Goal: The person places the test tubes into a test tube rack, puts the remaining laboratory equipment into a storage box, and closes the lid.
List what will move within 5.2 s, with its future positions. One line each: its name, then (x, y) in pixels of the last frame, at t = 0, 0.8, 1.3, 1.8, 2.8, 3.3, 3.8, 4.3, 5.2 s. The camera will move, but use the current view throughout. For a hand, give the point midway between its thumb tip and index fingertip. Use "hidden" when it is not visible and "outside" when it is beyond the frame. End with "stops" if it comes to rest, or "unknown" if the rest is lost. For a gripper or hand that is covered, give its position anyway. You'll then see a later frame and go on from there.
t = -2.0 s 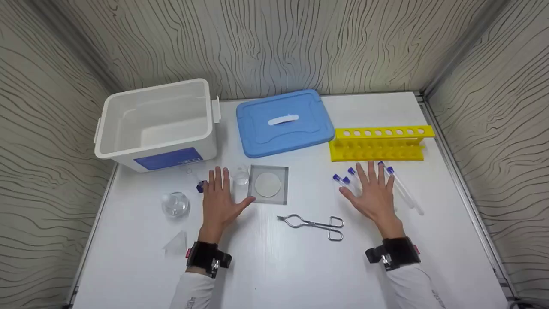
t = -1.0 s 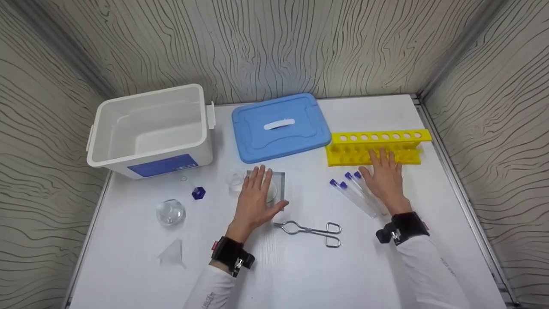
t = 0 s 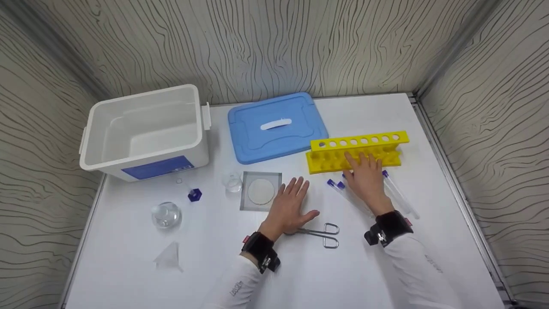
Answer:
yellow test tube rack: (357, 152) (351, 154) (345, 156) (330, 163) stops
left hand: (320, 203) (322, 173) (315, 174) (301, 179) (296, 191) stops
right hand: (351, 169) (372, 163) (366, 166) (353, 172) (372, 163) (372, 164) (371, 175) (351, 202) (351, 212)

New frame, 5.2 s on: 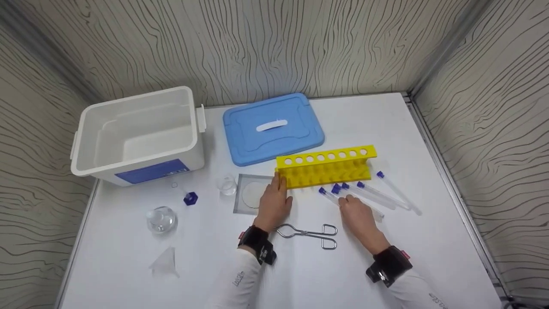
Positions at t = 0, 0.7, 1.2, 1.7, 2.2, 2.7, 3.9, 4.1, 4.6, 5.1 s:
clear test tube with blue cap: (341, 203) (336, 176) (331, 157) (310, 153) (296, 153) (290, 159) (290, 165) stops
right hand: (349, 212) (343, 186) (333, 168) (314, 161) (303, 158) (296, 162) (298, 166) (303, 165) (327, 168) (341, 187)

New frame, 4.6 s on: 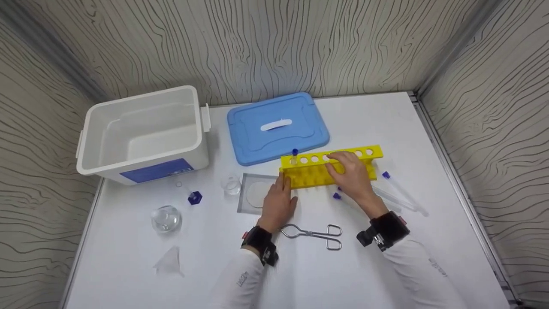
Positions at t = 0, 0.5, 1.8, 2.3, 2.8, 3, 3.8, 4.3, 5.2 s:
clear test tube with blue cap: (359, 209) (359, 209) (358, 207) (352, 194) (351, 174) (341, 168) (318, 154) (308, 153) (306, 161)
right hand: (332, 168) (346, 188) (350, 207) (345, 195) (343, 173) (339, 163) (324, 149) (314, 150) (312, 160)

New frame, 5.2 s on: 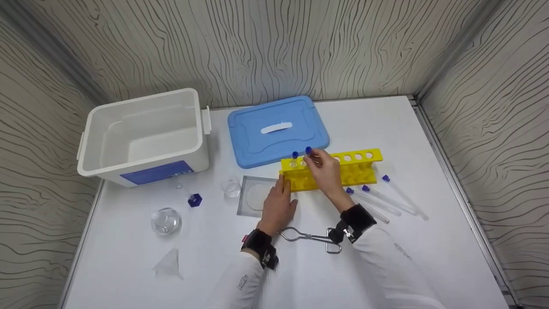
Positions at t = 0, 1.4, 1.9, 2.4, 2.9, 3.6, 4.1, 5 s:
clear test tube with blue cap: (363, 206) (363, 206) (363, 206) (363, 206) (363, 206) (362, 207) (361, 208) (358, 188)
right hand: (312, 163) (322, 166) (342, 177) (351, 192) (353, 203) (353, 205) (354, 205) (354, 186)

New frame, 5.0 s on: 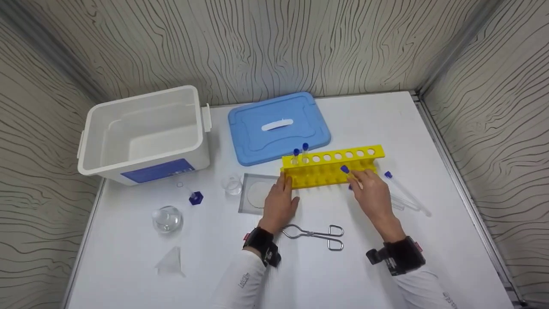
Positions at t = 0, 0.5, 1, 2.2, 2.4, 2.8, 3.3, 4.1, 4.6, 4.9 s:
clear test tube with blue cap: (360, 185) (361, 163) (352, 157) (327, 149) (324, 149) (317, 153) (316, 159) stops
right hand: (355, 183) (360, 159) (356, 153) (337, 146) (334, 146) (326, 150) (323, 156) stops

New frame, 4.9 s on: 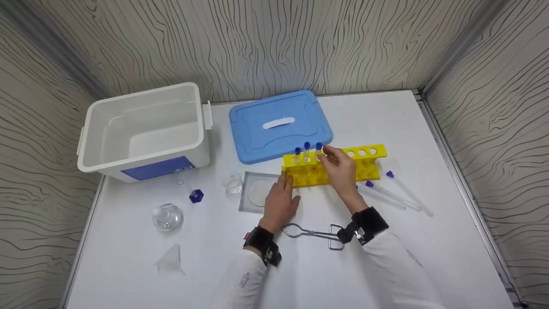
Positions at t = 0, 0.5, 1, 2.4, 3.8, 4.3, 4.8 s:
clear test tube with blue cap: (374, 203) (374, 203) (374, 203) (373, 203) (368, 184) (362, 170) (349, 155)
right hand: (327, 158) (340, 161) (353, 172) (366, 199) (362, 184) (358, 167) (356, 151)

